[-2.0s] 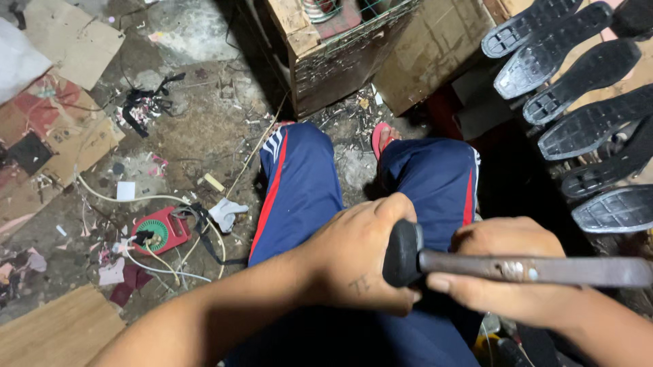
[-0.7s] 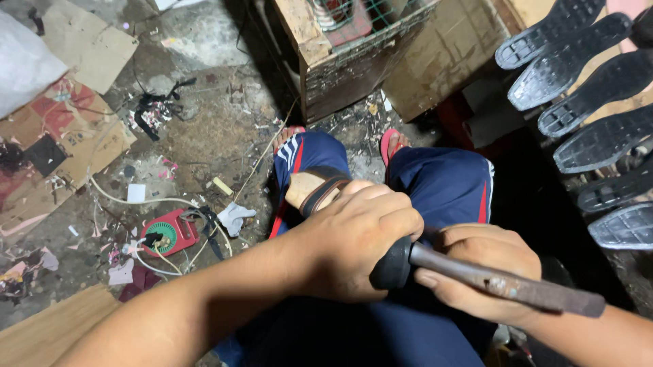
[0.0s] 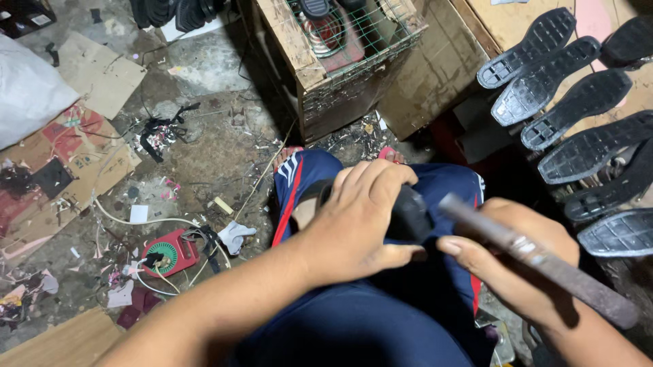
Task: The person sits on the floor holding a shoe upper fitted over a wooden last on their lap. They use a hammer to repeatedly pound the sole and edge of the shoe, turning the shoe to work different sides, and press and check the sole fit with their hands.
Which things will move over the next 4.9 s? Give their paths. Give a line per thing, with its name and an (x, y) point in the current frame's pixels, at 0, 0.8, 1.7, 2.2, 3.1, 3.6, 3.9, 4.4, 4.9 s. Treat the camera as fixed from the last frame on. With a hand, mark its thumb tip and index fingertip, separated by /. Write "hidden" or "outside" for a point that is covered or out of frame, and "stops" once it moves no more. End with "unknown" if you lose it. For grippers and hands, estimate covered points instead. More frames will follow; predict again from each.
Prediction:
black strapped shoe on wooden last: (362, 212) (371, 226) (367, 229) (374, 197) (385, 193) (384, 193) (385, 194) (396, 195) (399, 196)
wooden-handled cobbler's hammer: (525, 255) (510, 255) (470, 225) (549, 255) (581, 241) (602, 248) (482, 245) (624, 269) (569, 289)
left hand: (414, 251)/(408, 181) (414, 265)/(395, 228) (377, 275)/(379, 223) (384, 226)/(421, 174) (400, 194)/(439, 170) (400, 196)/(432, 175) (392, 225)/(423, 167) (362, 218)/(351, 179) (364, 219)/(351, 176)
right hand: (431, 244)/(450, 225) (468, 262)/(470, 262) (424, 243)/(423, 234) (492, 284)/(498, 281) (528, 285)/(529, 282) (524, 278)/(526, 276) (454, 272)/(461, 257) (545, 311)/(530, 265) (469, 265)/(453, 247)

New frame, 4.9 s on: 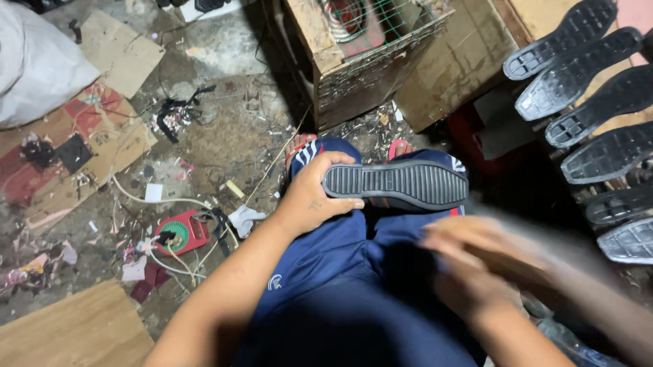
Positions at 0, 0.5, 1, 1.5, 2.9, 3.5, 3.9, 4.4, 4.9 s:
black strapped shoe on wooden last: (396, 185) (401, 192) (444, 228) (481, 232) (451, 228) (385, 210) (362, 218) (360, 209) (354, 199)
wooden-handled cobbler's hammer: (531, 275) (451, 297) (466, 281) stops
left hand: (358, 205)/(348, 161) (360, 194)/(353, 174) (376, 230)/(372, 196) (407, 276)/(401, 237) (387, 258)/(392, 248) (338, 197)/(393, 199) (318, 188)/(387, 211) (317, 182)/(381, 203) (304, 174)/(379, 195)
right hand: (455, 255)/(442, 237) (451, 333)/(454, 333) (502, 273)/(514, 244) (474, 292)/(456, 239) (454, 270)/(439, 238) (421, 302)/(431, 239) (400, 299)/(397, 254) (402, 286)/(397, 249) (399, 283)/(394, 249)

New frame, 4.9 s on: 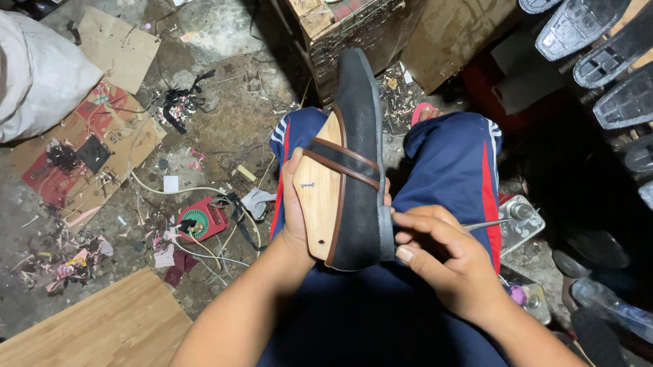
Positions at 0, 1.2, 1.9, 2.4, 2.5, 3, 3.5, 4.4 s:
black strapped shoe on wooden last: (347, 168) (373, 190) (372, 200) (373, 199) (372, 194) (316, 177) (303, 139) (304, 138)
wooden-handled cobbler's hammer: (465, 245) (465, 245) (465, 245) (465, 245) (465, 245) (469, 259) (484, 216) (391, 216)
left hand: (290, 146)/(373, 161) (350, 244)/(350, 163) (369, 243)/(365, 174) (363, 229)/(345, 183) (363, 267)/(348, 249) (308, 178)/(314, 153) (299, 135)/(302, 116) (323, 154)/(307, 112)
right hand: (404, 254)/(397, 218) (436, 219)/(453, 152) (434, 218)/(435, 183) (433, 210)/(437, 187) (434, 204)/(438, 194) (434, 277)/(444, 237) (461, 240)/(471, 207) (377, 231)/(374, 203)

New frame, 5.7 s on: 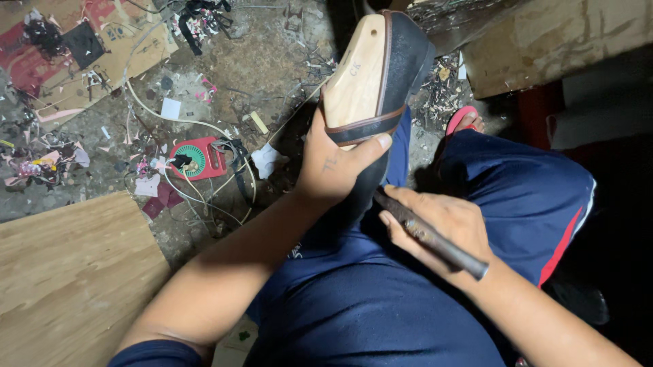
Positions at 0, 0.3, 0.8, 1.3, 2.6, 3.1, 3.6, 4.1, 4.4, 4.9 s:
black strapped shoe on wooden last: (369, 114) (367, 120) (369, 117) (373, 123) (385, 126) (392, 129) (456, 192) (415, 231) stops
wooden-handled cobbler's hammer: (423, 234) (439, 234) (430, 250) (448, 232) (454, 218) (517, 238) (517, 301) (523, 347) outside (502, 353)
left hand: (383, 137)/(368, 85) (378, 134)/(378, 92) (383, 136)/(367, 83) (384, 139)/(380, 92) (391, 150)/(384, 93) (384, 148)/(399, 102) (433, 221)/(466, 153) (411, 165)/(412, 143) stops
right hand: (387, 221)/(389, 194) (399, 224)/(402, 199) (392, 230)/(397, 202) (399, 223)/(403, 191) (411, 208)/(414, 183) (482, 225)/(496, 217) (472, 304)/(517, 272) (496, 336)/(509, 326) (476, 347)/(498, 351) (468, 327)/(493, 330)

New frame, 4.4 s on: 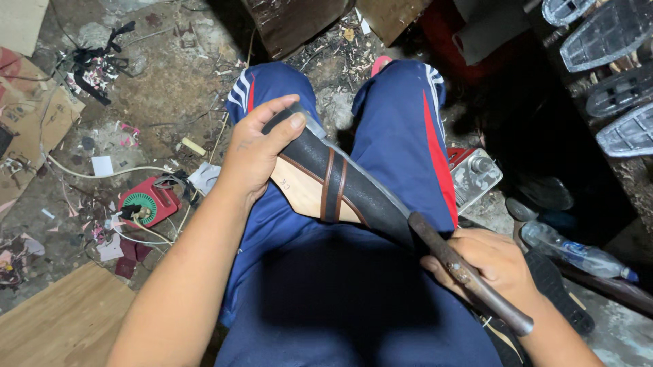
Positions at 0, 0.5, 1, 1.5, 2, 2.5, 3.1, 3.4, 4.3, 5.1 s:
black strapped shoe on wooden last: (339, 183) (336, 181) (328, 174) (337, 178) (336, 177) (337, 176) (328, 165) (324, 160) (341, 167) (336, 163)
wooden-handled cobbler's hammer: (464, 275) (445, 260) (406, 222) (475, 271) (477, 207) (451, 178) (403, 129) (398, 121) (422, 114) (367, 84)
left hand: (301, 121)/(299, 101) (304, 120)/(302, 100) (298, 121)/(295, 96) (295, 126)/(292, 96) (296, 127)/(298, 100) (307, 124)/(303, 98) (300, 119)/(301, 94) (298, 115)/(300, 90) (324, 98)/(317, 101) (321, 101)/(307, 102)
right hand: (425, 265)/(443, 260) (406, 249)/(428, 242) (381, 211)/(404, 208) (446, 267)/(451, 256) (463, 225)/(466, 204) (416, 200)/(428, 196) (370, 159)/(382, 155) (364, 147)/(379, 146) (418, 119)/(406, 94) (344, 117)/(363, 118)

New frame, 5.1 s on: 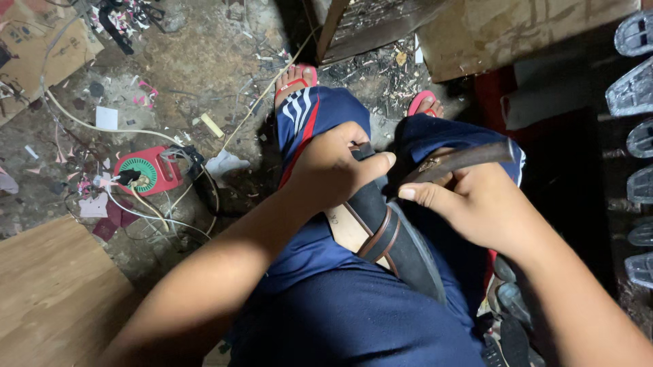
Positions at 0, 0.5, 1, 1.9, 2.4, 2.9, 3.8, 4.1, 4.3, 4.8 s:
black strapped shoe on wooden last: (382, 226) (363, 194) (367, 207) (366, 186) (362, 182) (364, 174) (366, 180) (363, 178) (371, 175) (429, 185)
wooden-handled cobbler's hammer: (444, 169) (443, 210) (453, 207) (467, 205) (484, 180) (480, 173) (451, 185) (440, 179) (455, 185) (446, 273)
left hand: (387, 164)/(366, 151) (406, 120)/(409, 116) (414, 142)/(404, 126) (418, 125)/(401, 111) (420, 125)/(400, 109) (423, 121)/(405, 112) (420, 123)/(396, 120) (416, 115)/(391, 114) (420, 107)/(406, 97) (337, 77)/(347, 94)
right hand: (410, 193)/(427, 198) (396, 202)/(423, 214) (417, 190)/(429, 201) (415, 201)/(448, 199) (425, 204)/(412, 184) (422, 194)/(413, 171) (406, 176)/(418, 191) (396, 166)/(404, 176) (421, 174)/(427, 185) (436, 280)/(455, 261)

